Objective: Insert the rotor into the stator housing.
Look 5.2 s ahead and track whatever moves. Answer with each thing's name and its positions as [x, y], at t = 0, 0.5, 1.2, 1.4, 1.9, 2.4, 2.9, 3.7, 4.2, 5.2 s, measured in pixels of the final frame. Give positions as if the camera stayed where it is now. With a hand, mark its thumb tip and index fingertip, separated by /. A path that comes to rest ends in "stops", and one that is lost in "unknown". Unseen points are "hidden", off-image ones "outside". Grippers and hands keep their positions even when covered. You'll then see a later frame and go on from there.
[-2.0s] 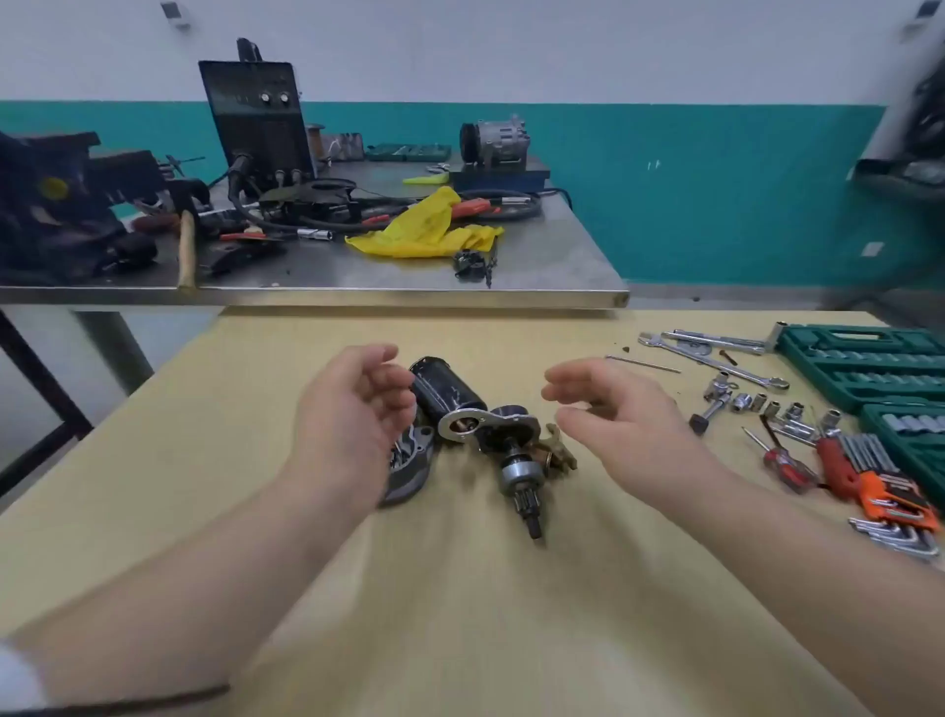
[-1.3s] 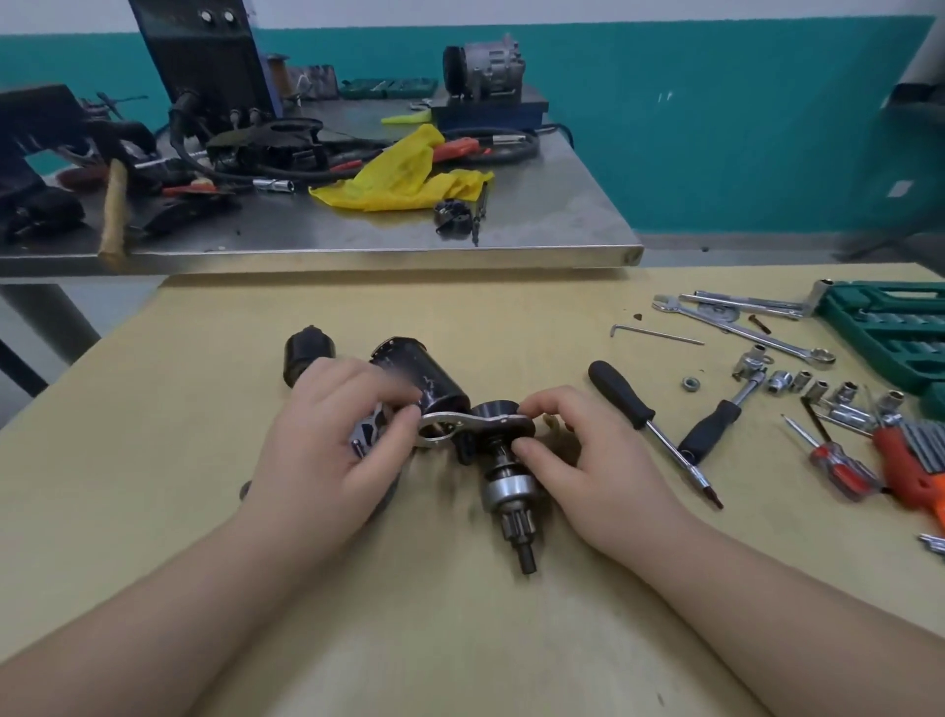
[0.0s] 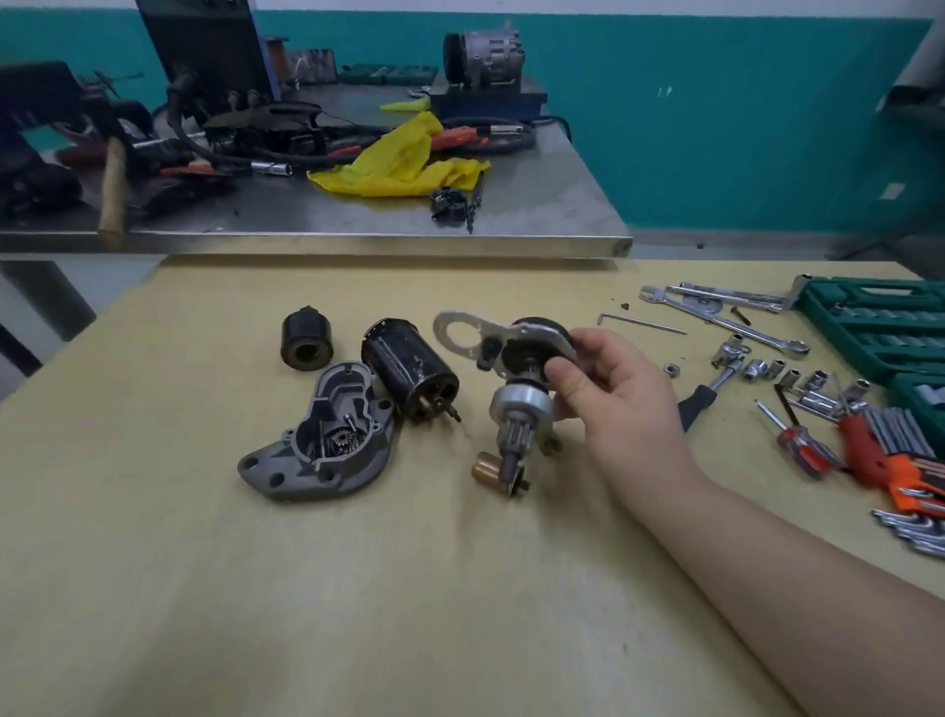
pinion drive shaft with metal plate: [521, 384] [561, 344] [555, 348] [546, 362] [534, 351] stops
gray cast metal housing: [331, 441] [331, 441] [342, 431] [346, 424] [402, 426] [394, 430] [365, 385] [403, 316] [405, 330] [388, 344]
large black cylindrical motor body: [409, 368] [409, 368] [409, 368] [409, 368] [450, 347] [467, 341] stops
bunch of small gears and bolts: [343, 438] [341, 438] [338, 438] [337, 438] [393, 446] [377, 450] [396, 456] stops
thin wire coil spring: hidden hidden hidden hidden hidden hidden hidden [371, 450] [371, 450] [342, 394]
right hand: [552, 360]/[551, 337] [588, 350]/[591, 353] [574, 357]/[595, 359] [570, 368]/[591, 359] [565, 390]/[579, 342] [578, 396]/[582, 343] [589, 399]/[586, 345] [583, 397]/[577, 339] [582, 392]/[574, 345] [543, 396]/[535, 392]

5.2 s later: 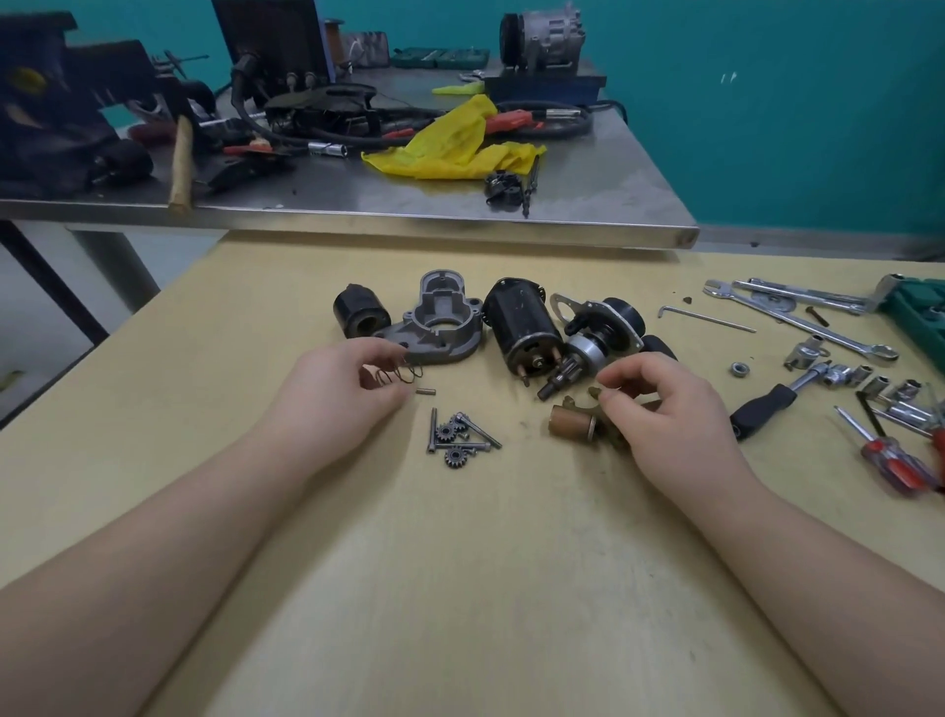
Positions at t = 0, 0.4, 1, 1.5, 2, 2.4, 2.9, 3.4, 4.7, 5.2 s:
pinion drive shaft with metal plate: [594, 342] [594, 342] [594, 342] [594, 342] [594, 342] [594, 342] [620, 342] [694, 223] hidden hidden
copper-colored cylindrical plunger: [573, 424] hidden hidden hidden hidden hidden hidden [575, 411] [559, 388] [559, 388]
small dark screw: hidden hidden [463, 447] [494, 456] [527, 465] hidden hidden hidden [550, 419] [531, 455]
left hand: [409, 383]/[408, 352] [448, 436]/[446, 429] [442, 446]/[436, 444] [434, 440]/[428, 435] [425, 402]/[426, 405] [533, 327]/[544, 302] [621, 372]/[636, 319] [715, 202]/[703, 163] unknown
right hand: [604, 388]/[598, 383] [571, 415]/[556, 410] [467, 445]/[461, 442] [490, 450]/[490, 459] [556, 447]/[544, 444] [524, 456]/[515, 454] [546, 448]/[534, 452] [540, 455]/[535, 452] [551, 432]/[555, 421] [535, 456]/[536, 450]

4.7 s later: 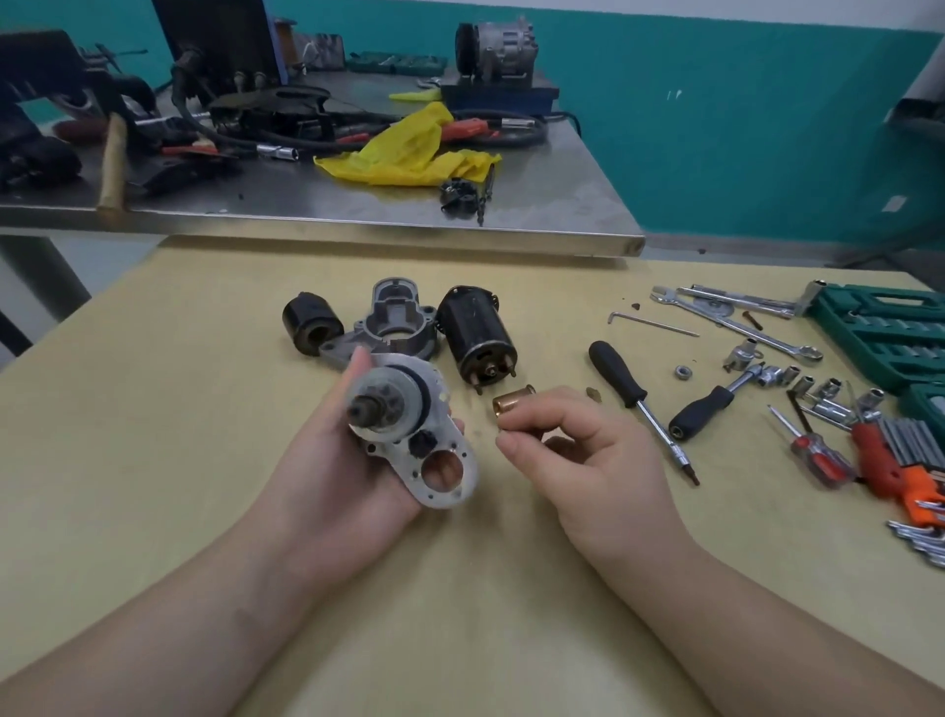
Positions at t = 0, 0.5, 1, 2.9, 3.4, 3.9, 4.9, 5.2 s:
pinion drive shaft with metal plate: hidden hidden [435, 435] [429, 410] [428, 412] [444, 430] [511, 480] [508, 497]
small dark screw: [498, 427] [480, 464] [481, 457] [494, 426] [494, 429] hidden hidden hidden
right hand: [500, 440]/[502, 429] [485, 464]/[484, 459] [488, 458]/[487, 457] [525, 424]/[503, 475] [523, 425]/[498, 473] [503, 439]/[493, 472] [523, 380]/[491, 421] [560, 412]/[564, 398]

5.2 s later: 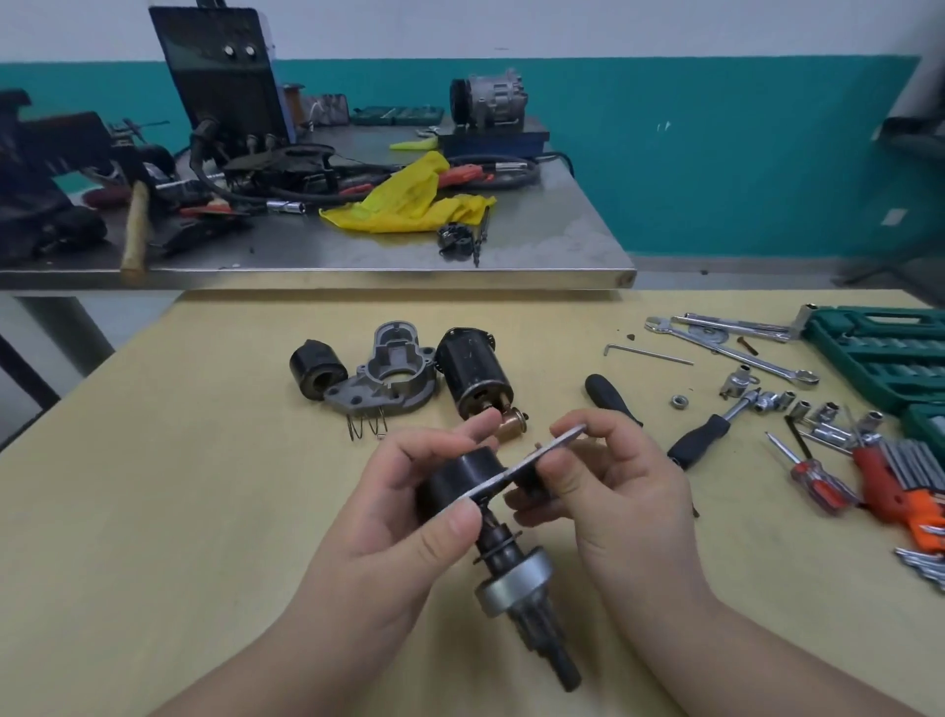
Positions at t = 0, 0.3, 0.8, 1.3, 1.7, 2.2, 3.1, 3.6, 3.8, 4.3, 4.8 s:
pinion drive shaft with metal plate: [499, 540] [502, 559] [503, 545] [490, 511] [496, 510] [487, 511] [497, 501] [500, 495] [498, 497] [499, 487] [497, 488]
short black solenoid cylinder: [317, 370] [317, 370] [317, 370] [317, 370] [317, 370] [319, 372] [328, 342] [369, 423] [371, 430] [365, 427] [368, 434]
left hand: [479, 500]/[474, 444] [499, 515]/[498, 464] [489, 491]/[492, 481] [490, 504]/[480, 462] [471, 480]/[484, 449] [314, 328]/[281, 330] [285, 302]/[369, 330] [327, 397]/[401, 406] [323, 403]/[398, 408] [307, 428]/[400, 401] [308, 422]/[409, 424]
right hand: [544, 455]/[549, 440] [506, 504]/[556, 436] [500, 482]/[506, 483] [510, 456]/[477, 484] [514, 448]/[467, 522] [497, 444]/[472, 539] [517, 440]/[476, 522] [528, 425]/[469, 498] [526, 427]/[464, 495] [531, 430]/[470, 491] [533, 434]/[470, 494]

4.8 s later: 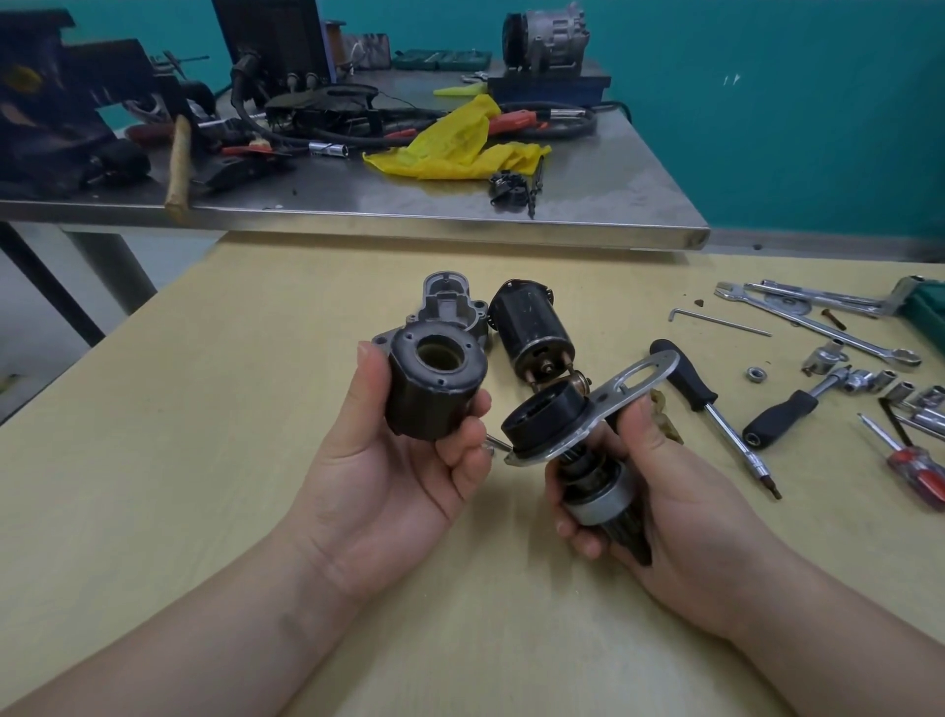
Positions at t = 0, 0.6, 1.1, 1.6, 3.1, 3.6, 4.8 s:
pinion drive shaft with metal plate: [579, 448] [579, 445] [574, 452] [581, 475] [531, 541] [522, 541] [520, 538]
short black solenoid cylinder: [434, 380] [455, 353] [445, 385] [489, 404] [496, 438] [483, 448] [491, 443]
left hand: [381, 357]/[478, 373] [425, 349]/[491, 349] [461, 396]/[447, 329] [538, 445]/[466, 320] [532, 503]/[514, 359] [514, 520]/[519, 371] [517, 503]/[512, 377]
right hand: [635, 389]/[540, 453] [626, 379]/[532, 438] [617, 383]/[540, 460] [597, 396]/[527, 476] [542, 453]/[517, 538] [546, 467]/[501, 526] [533, 473]/[504, 538]

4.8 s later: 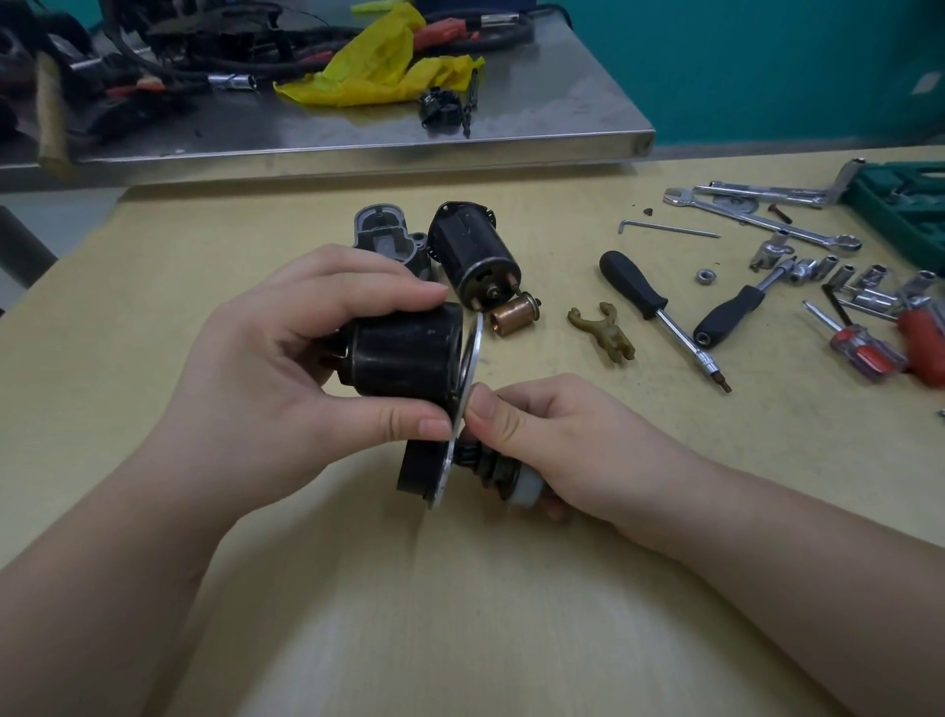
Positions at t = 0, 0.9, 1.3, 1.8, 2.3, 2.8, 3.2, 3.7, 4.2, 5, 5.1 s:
pinion drive shaft with metal plate: [464, 458] [483, 482] [493, 500] [500, 498] [504, 500] [560, 494] [566, 496] [540, 395] [541, 315] [562, 331] [562, 332]
short black solenoid cylinder: [405, 353] [425, 380] [435, 390] [466, 383] [460, 355] [455, 360] [452, 365] [448, 369] [447, 348] [472, 376] [470, 377]
left hand: [452, 420]/[435, 289] [462, 450]/[467, 321] [467, 464]/[477, 334] [526, 396]/[494, 345] [481, 350]/[469, 378] [483, 359]/[518, 384] [492, 373]/[514, 395] [433, 329]/[443, 361] [399, 309]/[438, 321] [449, 317]/[495, 312] [445, 311]/[489, 307]
right hand: [464, 386]/[454, 462] [464, 415]/[441, 362] [483, 441]/[448, 391] [486, 416]/[457, 397] [457, 423]/[454, 402] [484, 425]/[463, 413] [487, 439]/[472, 429] [538, 307]/[462, 359] [481, 373]/[485, 297] [495, 370]/[483, 316] [492, 370]/[482, 313]

